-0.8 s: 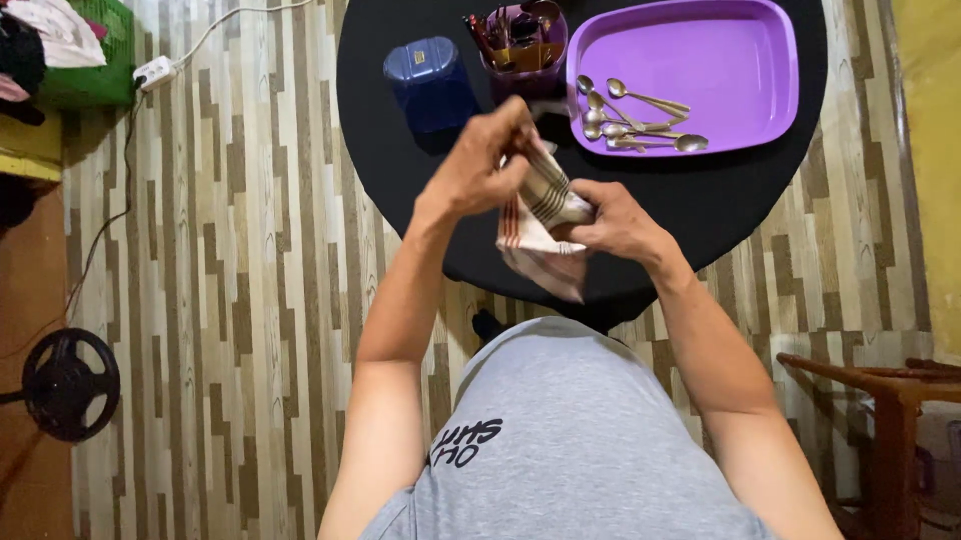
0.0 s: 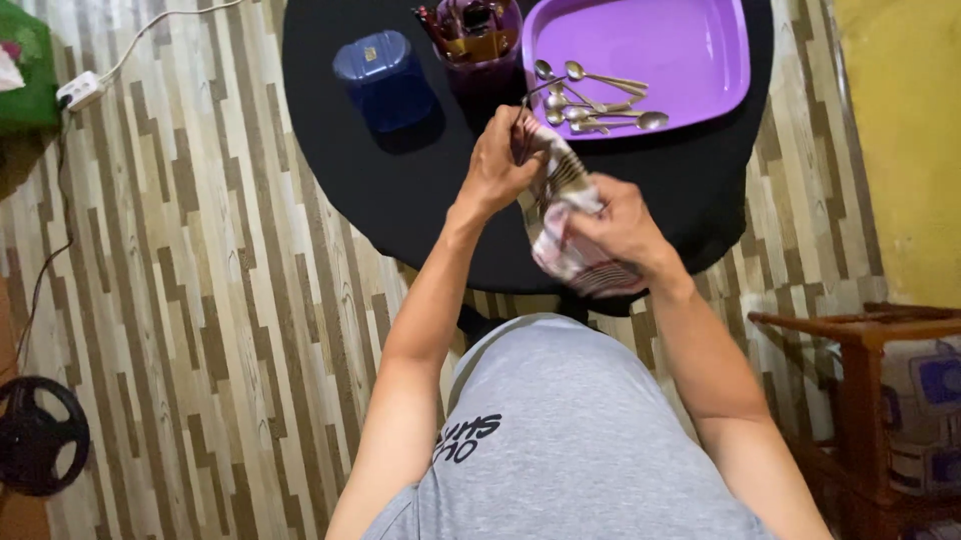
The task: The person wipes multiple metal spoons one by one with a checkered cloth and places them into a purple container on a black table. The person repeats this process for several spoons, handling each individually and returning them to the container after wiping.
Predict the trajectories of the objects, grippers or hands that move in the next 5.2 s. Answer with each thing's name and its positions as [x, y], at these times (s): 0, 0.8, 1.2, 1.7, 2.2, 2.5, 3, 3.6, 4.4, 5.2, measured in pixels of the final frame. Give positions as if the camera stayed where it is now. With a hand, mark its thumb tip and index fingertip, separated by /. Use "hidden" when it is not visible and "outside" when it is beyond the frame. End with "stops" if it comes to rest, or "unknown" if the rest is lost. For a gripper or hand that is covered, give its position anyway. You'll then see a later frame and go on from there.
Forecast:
checkered cloth: [574, 225] [608, 180] [591, 201] [597, 169] [575, 156] [571, 167] [558, 192] [573, 165] [594, 177] [557, 185]
large metal spoon: [538, 90] [523, 125] [511, 110] [543, 133] [567, 159] [575, 159] [588, 158] [603, 158] [635, 138] [593, 145]
left hand: [543, 159]/[527, 135] [576, 174]/[542, 166] [568, 186]/[531, 160] [529, 167]/[533, 194] [554, 190]/[556, 217] [556, 208]/[556, 231] [509, 216]/[505, 235] [535, 220]/[540, 229] [597, 225]/[604, 231] [560, 234]/[569, 242]
right hand: [565, 220]/[570, 204] [617, 196]/[668, 153] [602, 210]/[610, 184] [612, 169]/[615, 152] [601, 166]/[613, 140] [568, 172]/[578, 161] [557, 198]/[566, 191] [591, 145]/[601, 144] [613, 154]/[618, 152] [571, 169]/[577, 167]

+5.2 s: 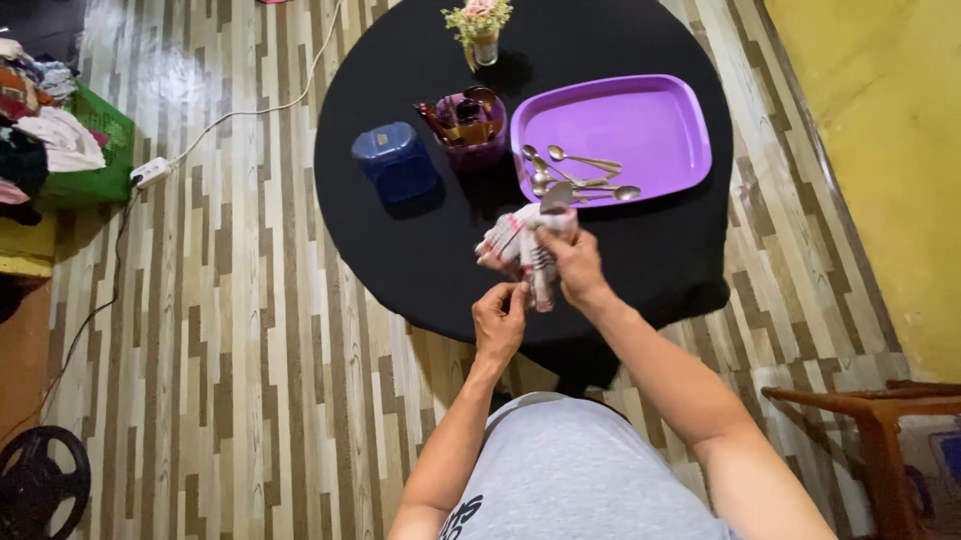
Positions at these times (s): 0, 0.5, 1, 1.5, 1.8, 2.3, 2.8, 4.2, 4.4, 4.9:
checkered cloth: [521, 245] [487, 256] [485, 259] [511, 243] [511, 244] [518, 279] [519, 249] [520, 260] stops
large metal spoon: [551, 210] [508, 215] [521, 221] [539, 197] [542, 187] [495, 230] hidden hidden hidden hidden
left hand: [523, 288]/[531, 296] [481, 291]/[478, 307] [478, 289]/[481, 305] [513, 277]/[520, 298] [516, 272]/[523, 290] [499, 250]/[500, 245] [504, 264]/[498, 260] [452, 140]/[441, 108] [460, 145]/[443, 115] [465, 160]/[442, 132]
right hand: [533, 230]/[539, 229] [489, 256]/[495, 248] [475, 261]/[488, 256] [508, 241]/[518, 236] [512, 246]/[520, 243] [501, 290]/[504, 283] [506, 242]/[516, 245] [459, 102]/[446, 85] [474, 113]/[458, 75] [483, 148]/[483, 118]

